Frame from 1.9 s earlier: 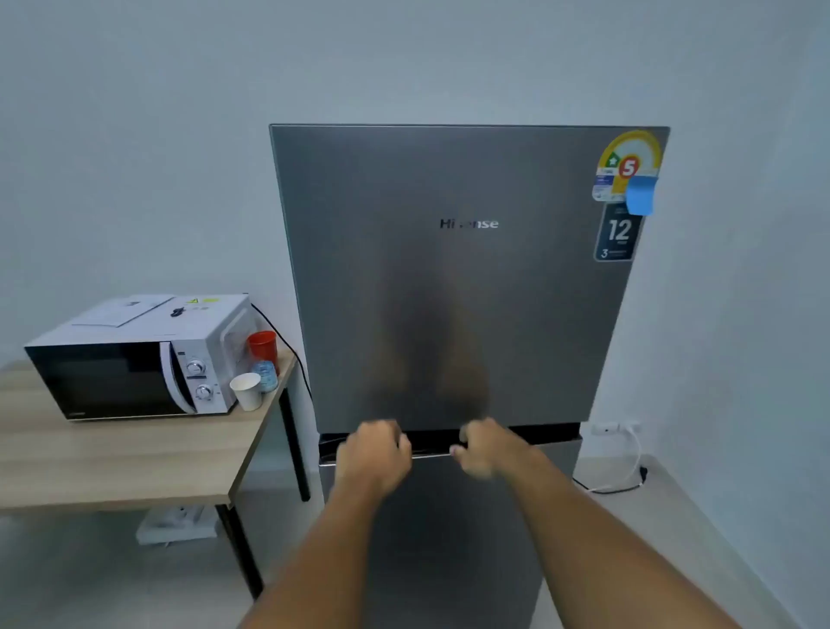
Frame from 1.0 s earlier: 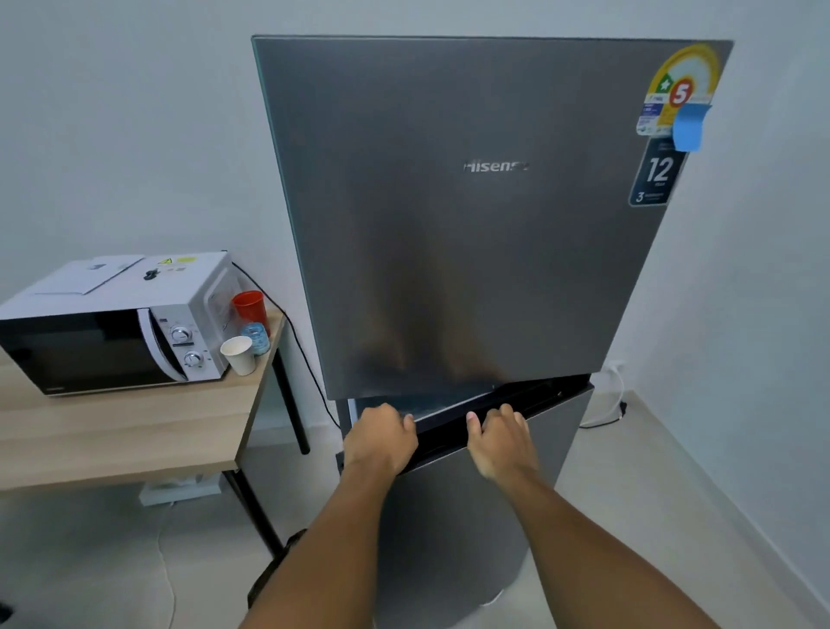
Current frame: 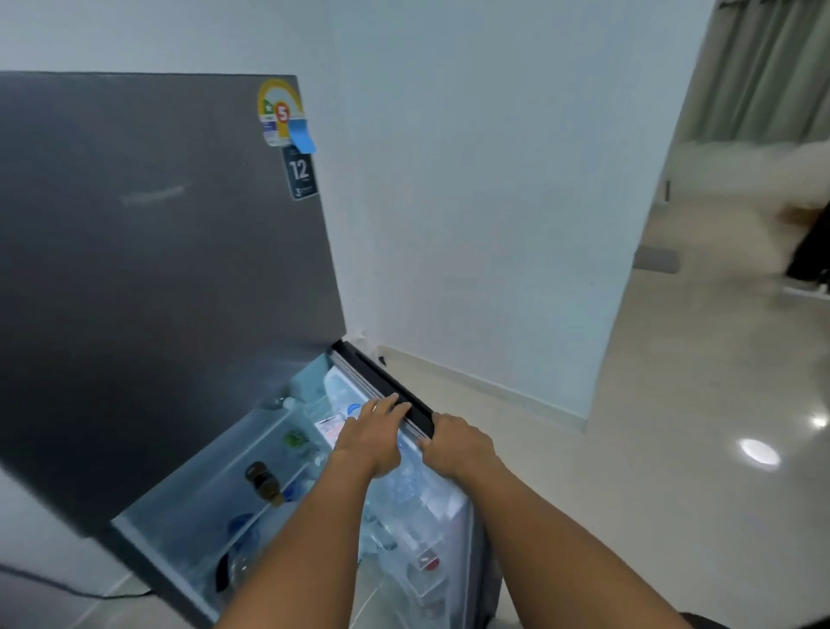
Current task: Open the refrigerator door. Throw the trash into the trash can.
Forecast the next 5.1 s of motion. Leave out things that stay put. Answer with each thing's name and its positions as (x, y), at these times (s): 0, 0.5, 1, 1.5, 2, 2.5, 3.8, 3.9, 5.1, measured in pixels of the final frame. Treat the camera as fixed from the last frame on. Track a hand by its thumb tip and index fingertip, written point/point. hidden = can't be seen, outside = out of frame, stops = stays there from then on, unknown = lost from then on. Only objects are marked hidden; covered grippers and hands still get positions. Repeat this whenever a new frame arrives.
lower refrigerator door: (415, 499) (454, 436) (458, 412) (471, 440) (479, 444) (475, 447) (386, 510) stops
small black piece of trash: hidden hidden (232, 573) (232, 573) (232, 573) (232, 573) (232, 573) (232, 573) (248, 570)
left hand: (385, 439)/(406, 397) (447, 383)/(451, 345) (454, 359)/(453, 322) (455, 382)/(454, 346) (458, 389)/(454, 350) (416, 422)/(398, 396) (277, 584)/(250, 571) (273, 578)/(252, 572) (251, 588)/(242, 580)
right hand: (421, 437)/(436, 423) (472, 367)/(486, 356) (475, 327)/(493, 332) (479, 351)/(488, 341) (484, 355)/(496, 349) (467, 368)/(475, 347) (302, 550)/(302, 535) (303, 552)/(301, 533) (298, 560)/(293, 540)

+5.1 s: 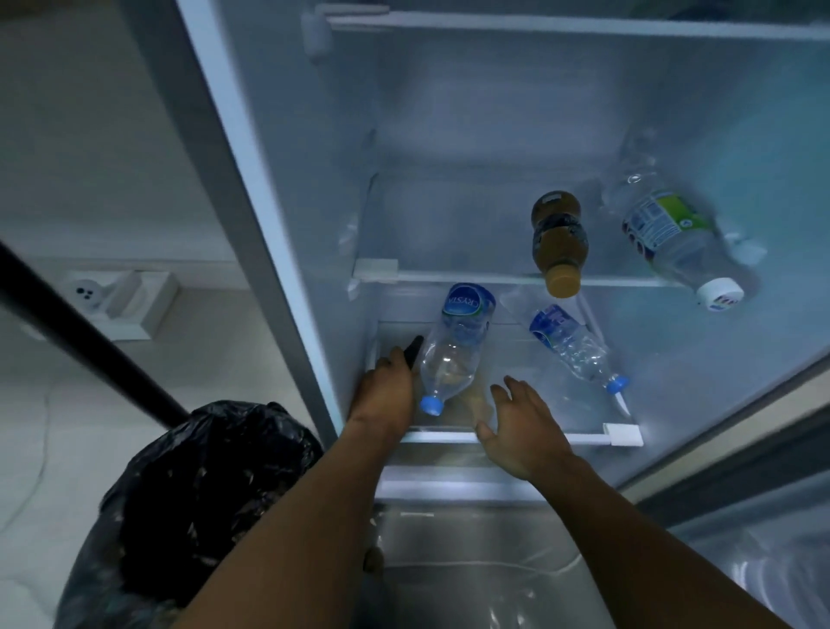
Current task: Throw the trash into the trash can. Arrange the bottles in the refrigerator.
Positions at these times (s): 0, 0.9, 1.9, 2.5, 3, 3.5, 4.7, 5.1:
larger clear water bottle with blue cap: (454, 346) (454, 346) (454, 346) (461, 341) (460, 316) (472, 348) hidden hidden
left hand: (396, 377)/(396, 355) (235, 505)/(233, 512) (392, 443)/(390, 442) (438, 391)/(418, 368) (436, 345)/(426, 321) (467, 287)/(469, 241) unknown
right hand: (478, 417)/(493, 383) (468, 460)/(492, 406) (482, 462)/(492, 414) (501, 421)/(515, 381) (455, 394)/(490, 326) (431, 404)/(501, 333) unknown

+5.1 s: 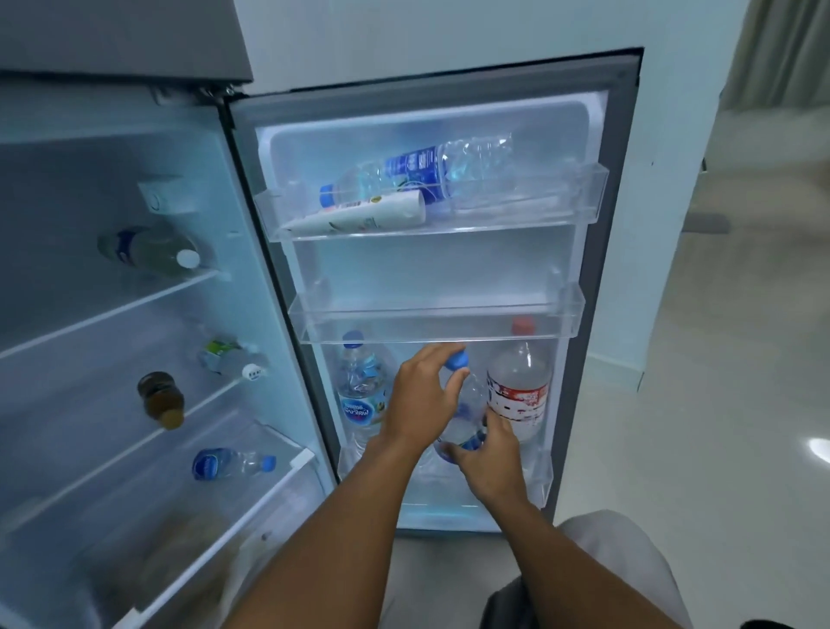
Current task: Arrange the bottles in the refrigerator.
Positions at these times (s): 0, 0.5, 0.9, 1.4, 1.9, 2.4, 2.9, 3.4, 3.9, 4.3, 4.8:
small water bottle with dark blue cap: (417, 430) (417, 429) (417, 427) (371, 398) (219, 404) (64, 351) outside outside outside outside outside
left hand: (467, 368)/(462, 343) (431, 417)/(428, 373) (416, 401)/(406, 392) (363, 348)/(349, 343) (192, 444)/(195, 349) (31, 386)/outside outside outside outside outside outside
right hand: (438, 442)/(470, 409) (458, 461)/(478, 450) (458, 484)/(473, 467) (340, 457)/(374, 420) (202, 482)/(218, 435) (74, 398)/(93, 354) (2, 346)/(14, 307) (63, 316)/(90, 298) (74, 316)/(97, 297) (75, 317)/(99, 297) (107, 344)/(113, 308)

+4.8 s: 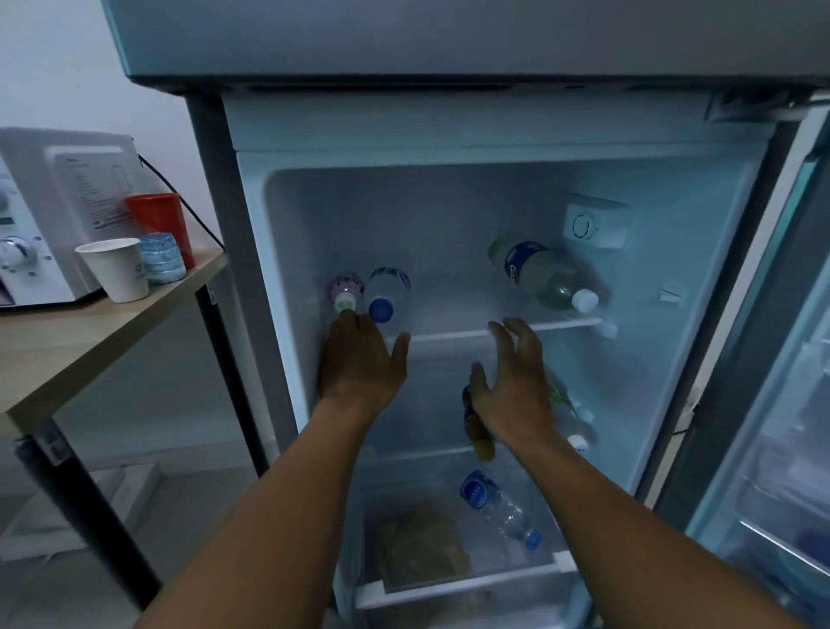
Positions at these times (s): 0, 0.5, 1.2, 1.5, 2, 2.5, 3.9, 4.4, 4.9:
small water bottle with light blue cap: (498, 508) (484, 501) (476, 508) (487, 494) (488, 482) (508, 332) (426, 290) (479, 283) (479, 283)
clear bottle with green label and white cap: (563, 407) (563, 407) (563, 407) (563, 407) (563, 407) (563, 407) (563, 407) (541, 397) (540, 400)
left hand: (404, 331)/(368, 329) (404, 359)/(379, 333) (400, 351)/(381, 329) (405, 357)/(382, 331) (417, 362)/(383, 331) (410, 370)/(384, 323) stops
right hand: (477, 361)/(494, 326) (479, 516)/(492, 489) (477, 535)/(500, 511) (491, 495)/(509, 490) (494, 431)/(507, 436) (582, 272)/(585, 289) (429, 316)/(449, 282) (523, 410)/(538, 387) (538, 439)/(551, 405)

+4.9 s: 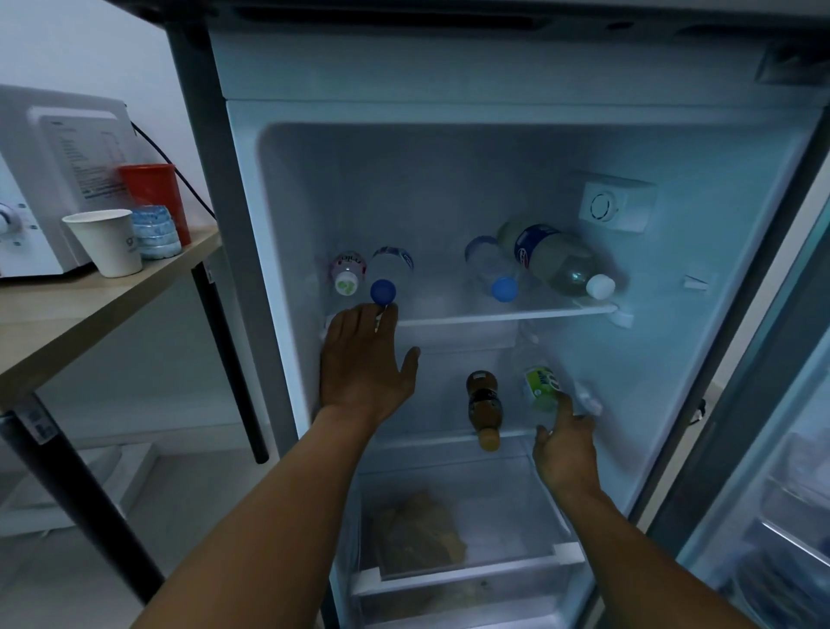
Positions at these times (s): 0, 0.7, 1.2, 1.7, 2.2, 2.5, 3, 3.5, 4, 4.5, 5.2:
clear bottle with green label and white cap: (546, 388) (544, 409) (546, 315) (509, 293) (479, 281) (466, 263) (460, 254) stops
small brown bottle with orange cap: (485, 407) (485, 407) (485, 407) (485, 407) (485, 407) (485, 407) (485, 407) (485, 407) (479, 401) (479, 387) (433, 291)
left hand: (412, 347)/(385, 306) (415, 353)/(388, 299) (406, 371)/(391, 301) (410, 375)/(389, 303) (421, 360)/(390, 296) (421, 362)/(389, 298) (428, 351)/(392, 294) (425, 358)/(391, 303) (421, 351)/(388, 297) (425, 358)/(389, 301) (431, 378)/(390, 299)
right hand: (544, 428)/(559, 393) (577, 373)/(595, 380) (638, 251)/(646, 269) (554, 292)/(577, 297) (485, 306)/(482, 301) (472, 293)/(471, 292) (469, 277)/(468, 278) (488, 365)/(494, 363) (493, 410)/(505, 410) (514, 303)/(524, 338) (437, 309)/(457, 305)

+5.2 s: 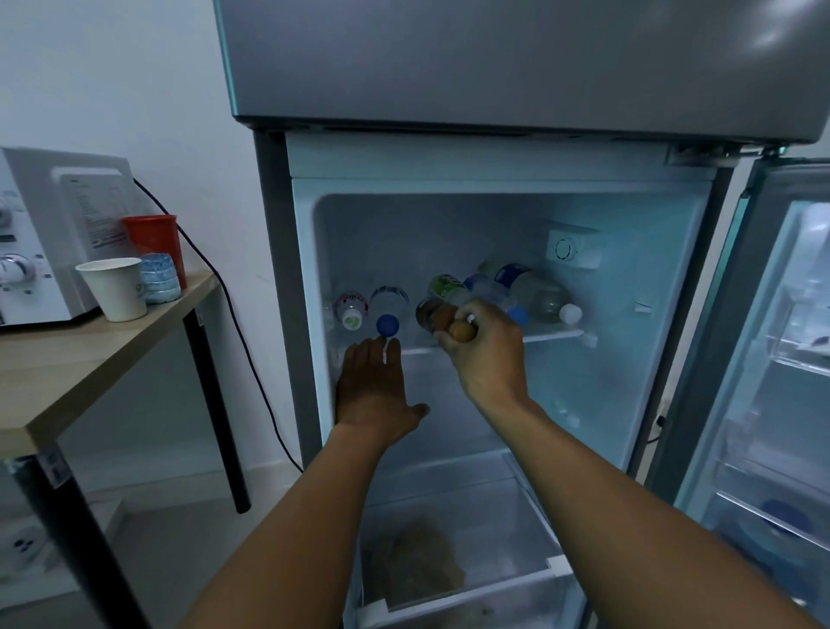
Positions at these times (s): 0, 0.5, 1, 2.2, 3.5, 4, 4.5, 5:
small brown bottle with orange cap: (444, 319) (422, 313) (415, 302) (411, 289) stops
left hand: (434, 398)/(393, 331) (429, 395)/(393, 332) (427, 391)/(391, 333) (428, 386)/(392, 334) (418, 395)/(386, 345) (419, 390)/(401, 323) (425, 398)/(407, 339) (563, 436)/(540, 393)
right hand: (438, 336)/(456, 332) (416, 333)/(423, 314) (434, 317)/(428, 314) (433, 299)/(428, 308) (496, 334)/(517, 304) (488, 336)/(505, 312) (504, 351)/(494, 340) (653, 410)/(627, 394)

